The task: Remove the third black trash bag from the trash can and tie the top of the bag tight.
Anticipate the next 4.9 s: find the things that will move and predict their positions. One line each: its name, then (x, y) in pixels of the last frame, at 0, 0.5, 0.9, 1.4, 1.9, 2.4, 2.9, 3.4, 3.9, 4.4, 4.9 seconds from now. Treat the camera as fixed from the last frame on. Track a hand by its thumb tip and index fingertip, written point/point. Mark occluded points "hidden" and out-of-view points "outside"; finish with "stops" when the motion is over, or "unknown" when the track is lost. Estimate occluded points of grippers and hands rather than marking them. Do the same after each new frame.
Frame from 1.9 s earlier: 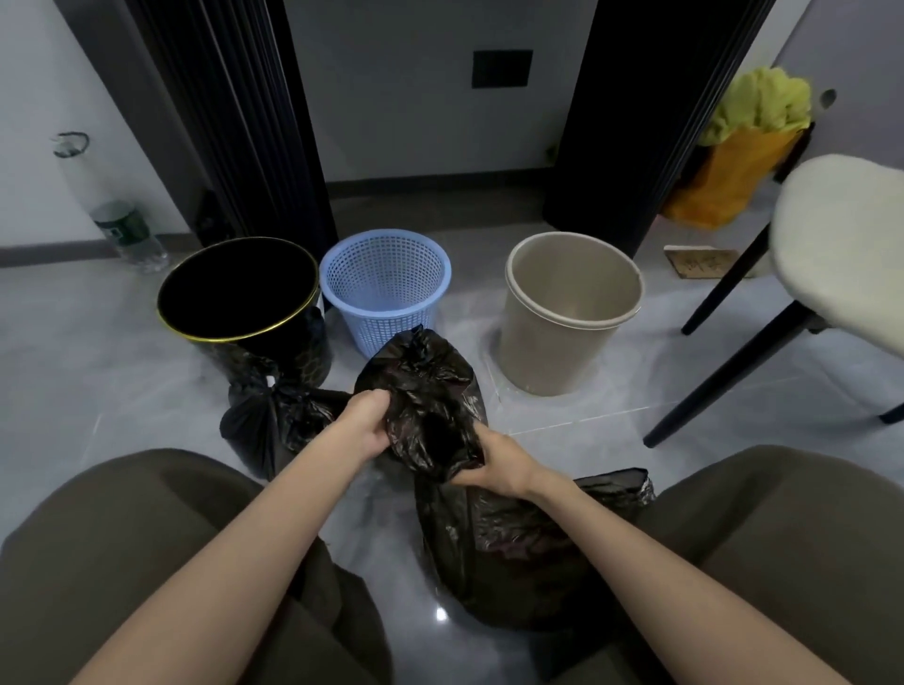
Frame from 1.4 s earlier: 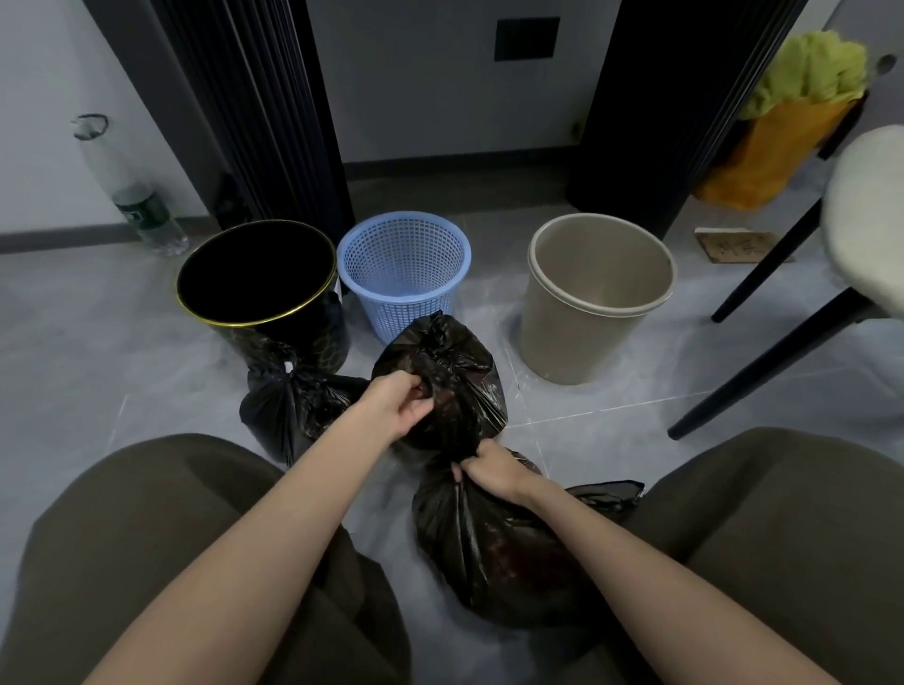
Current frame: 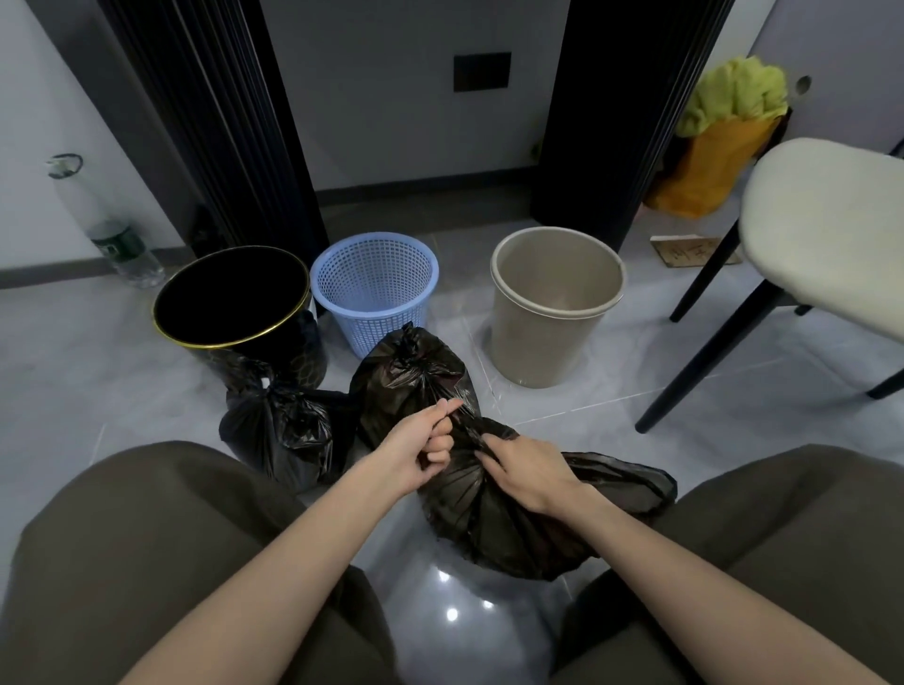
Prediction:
black trash bag: (508, 511) (516, 502) (515, 497) (499, 491) (531, 500) (495, 529) (473, 545) (470, 500) (466, 518) (469, 509) (481, 517)
left hand: (444, 400)/(462, 404) (456, 390)/(463, 405) (465, 431)/(452, 444) (456, 382)/(467, 380) (476, 385)/(471, 412) (454, 395)/(473, 395) (437, 395)/(459, 392) (442, 400)/(464, 400) (437, 408)/(458, 410) (500, 476)/(476, 414) (514, 477)/(490, 449)
right hand: (476, 447)/(484, 445) (476, 438)/(483, 431) (494, 422)/(500, 419) (478, 416)/(487, 411) (478, 429)/(489, 428) (466, 458)/(479, 454) (547, 495)/(541, 479) (528, 445)/(515, 433) (531, 464)/(533, 458) (531, 438)/(540, 435) (491, 444)/(487, 434)

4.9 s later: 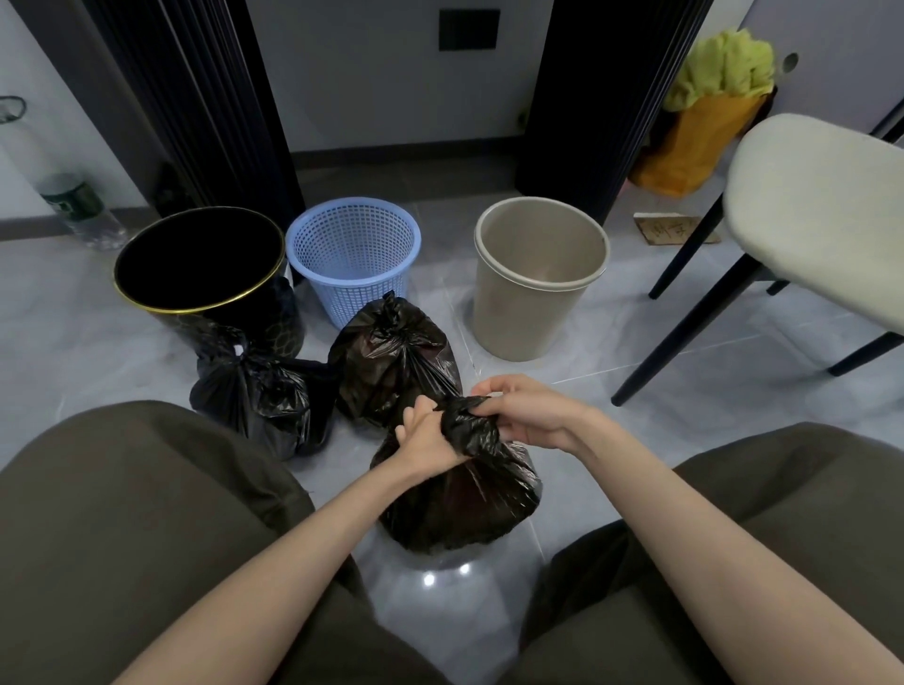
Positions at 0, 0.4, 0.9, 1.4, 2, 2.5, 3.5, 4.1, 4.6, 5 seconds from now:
black trash bag: (460, 483) (448, 487) (447, 453) (445, 457) (429, 462) (443, 462) (463, 481) (458, 482) (439, 482) (459, 485)
left hand: (494, 445)/(471, 418) (473, 427)/(463, 437) (469, 396)/(460, 406) (465, 400)/(456, 406) (462, 394)/(451, 390) (471, 407)/(445, 366) (451, 396)/(463, 379) (472, 415)/(465, 427) (459, 414)/(454, 423) (470, 427)/(467, 445)
right hand: (472, 412)/(469, 402) (539, 382)/(531, 371) (505, 407)/(478, 386) (472, 405)/(483, 428) (476, 382)/(471, 392) (479, 377)/(494, 409) (506, 410)/(518, 436) (479, 393)/(474, 409) (480, 420)/(480, 435) (492, 391)/(483, 397)

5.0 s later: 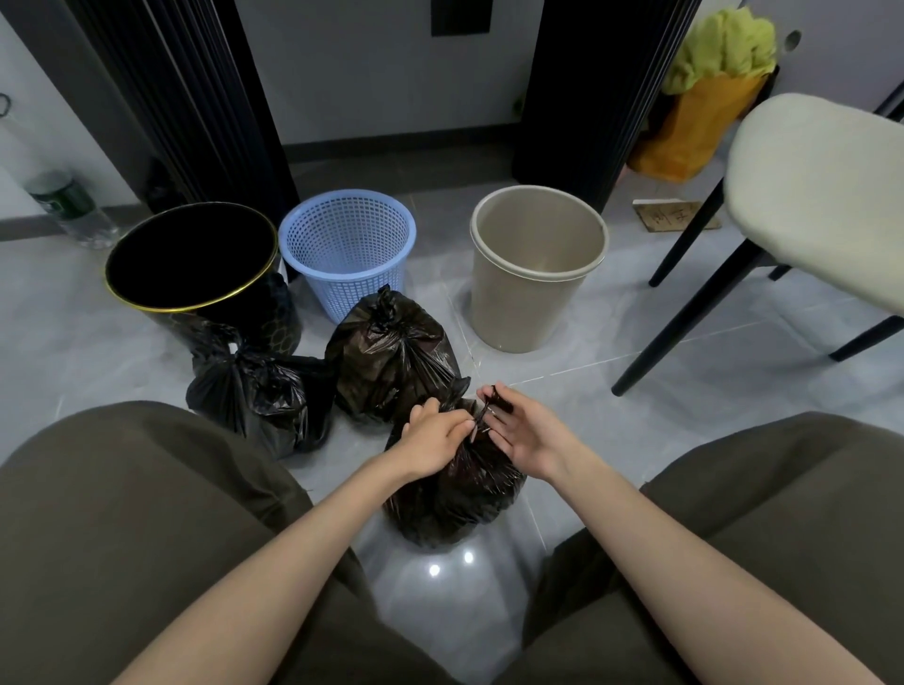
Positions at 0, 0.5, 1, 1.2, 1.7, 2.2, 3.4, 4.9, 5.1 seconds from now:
black trash bag: (458, 480) (455, 482) (463, 480) (467, 478) (471, 489) (473, 485) (452, 502) (455, 483) (445, 483)
left hand: (468, 421)/(465, 439) (477, 431)/(486, 435) (434, 416)/(447, 395) (429, 404)/(426, 384) (466, 416)/(468, 440) (468, 427)/(473, 445) (428, 421)/(441, 436) (481, 459)/(487, 446) (464, 442)/(476, 451)
right hand: (490, 385)/(481, 391) (484, 412)/(475, 394) (496, 408)/(491, 406) (497, 406)/(484, 413) (477, 429)/(468, 438) (494, 397)/(480, 404) (494, 414)/(476, 424) (499, 392)/(485, 410) (496, 406)/(496, 398)

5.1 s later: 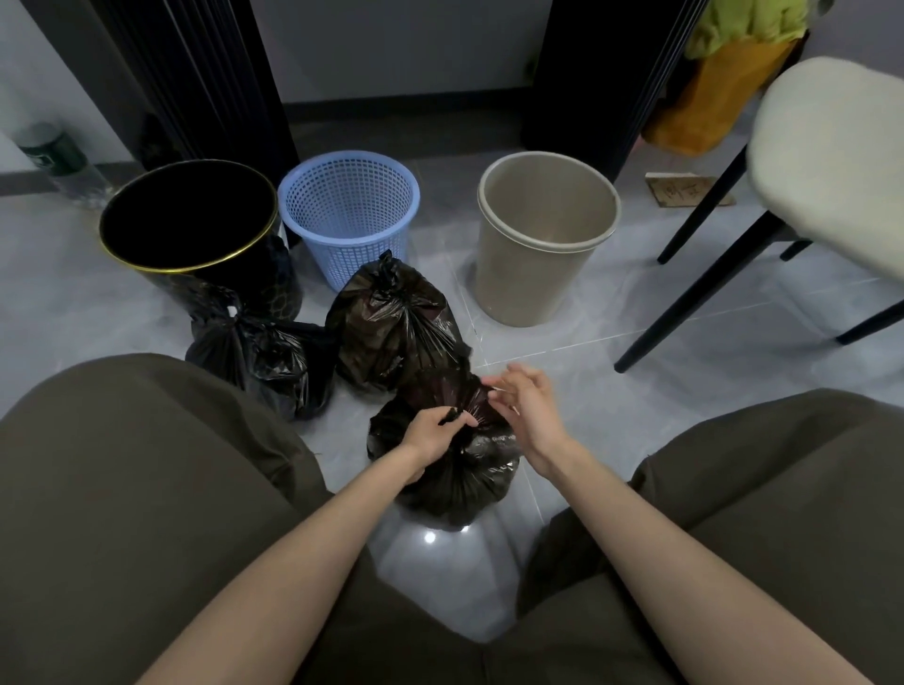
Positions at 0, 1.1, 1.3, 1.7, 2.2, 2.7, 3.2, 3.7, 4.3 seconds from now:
black trash bag: (446, 452) (433, 461) (462, 451) (447, 461) (480, 471) (455, 477) (486, 453) (479, 431) (466, 446)
left hand: (466, 413)/(478, 422) (431, 392)/(447, 401) (431, 393)/(443, 400) (424, 381)/(439, 388) (457, 377)/(461, 405) (469, 395)/(460, 386) (467, 421)/(452, 429) (451, 430)/(441, 437) (461, 397)/(475, 398)
right hand: (501, 377)/(501, 369) (439, 418)/(443, 424) (445, 417)/(451, 421) (455, 414)/(461, 421) (456, 436)/(453, 457) (468, 418)/(458, 451) (478, 418)/(475, 424) (474, 438)/(480, 424) (486, 401)/(480, 405)

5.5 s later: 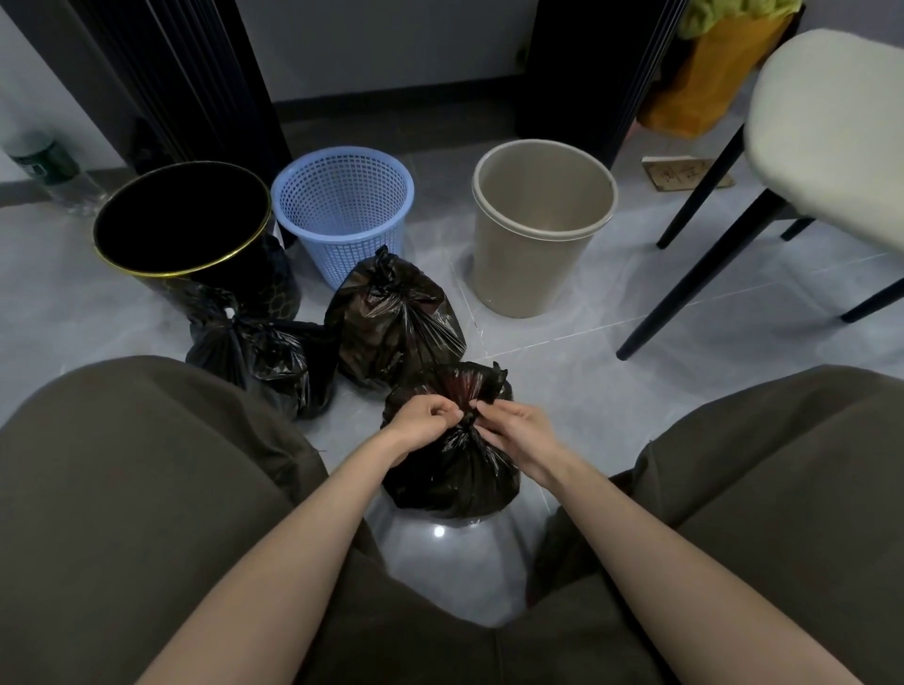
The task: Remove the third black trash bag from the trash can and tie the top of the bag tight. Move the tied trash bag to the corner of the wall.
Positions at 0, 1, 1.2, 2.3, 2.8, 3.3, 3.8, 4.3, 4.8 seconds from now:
black trash bag: (452, 445) (448, 439) (449, 440) (529, 352) (535, 351) (532, 330) stops
left hand: (462, 412)/(463, 414) (439, 420)/(438, 430) (437, 420)/(440, 425) (457, 361)/(466, 340) (453, 307)/(462, 281) (352, 170)/(362, 138) (144, 192)/(162, 172) (208, 323)/(229, 289) (235, 320)/(247, 300)
right hand: (474, 408)/(474, 407) (504, 411)/(517, 375) (475, 419)/(462, 405) (548, 343)/(539, 339) (514, 292)/(505, 276) (475, 203)/(456, 179) (311, 200)/(307, 189) (355, 280)/(367, 254) (375, 291)/(390, 281)

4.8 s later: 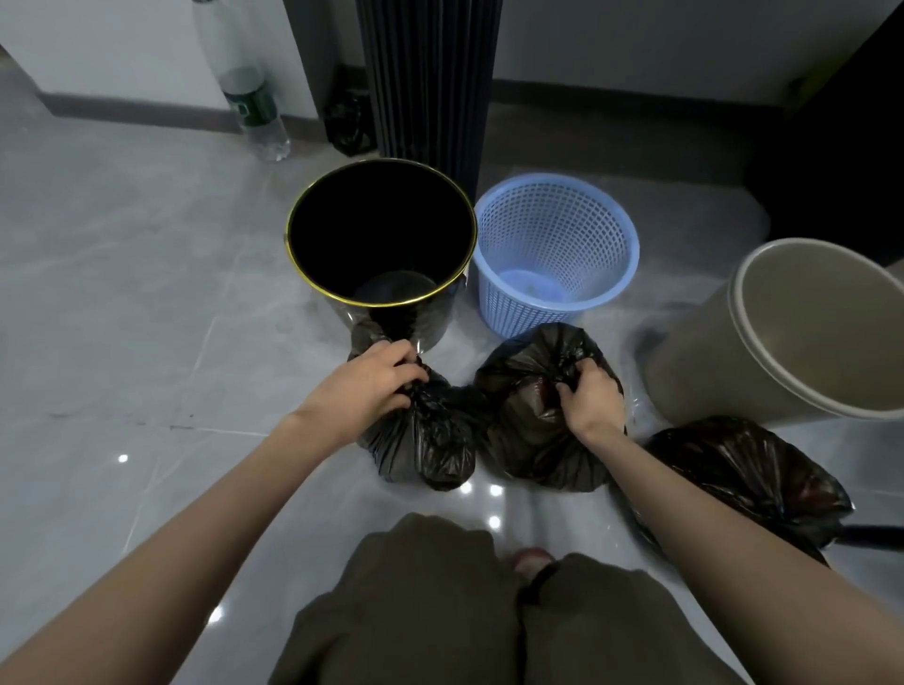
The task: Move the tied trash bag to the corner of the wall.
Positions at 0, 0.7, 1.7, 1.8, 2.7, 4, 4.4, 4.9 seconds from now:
round black trash bag: (544, 407) (539, 403) (600, 413) (641, 373) hidden outside outside outside
small black trash bag: (420, 421) (416, 413) (313, 516) (233, 538) hidden outside outside outside
left hand: (412, 393)/(429, 367) (387, 387)/(433, 366) (189, 536)/(255, 410) (5, 578)/(120, 374) unknown
right hand: (561, 384)/(579, 373) (545, 376)/(557, 360) (624, 358)/(615, 324) (683, 275)/(655, 244) unknown

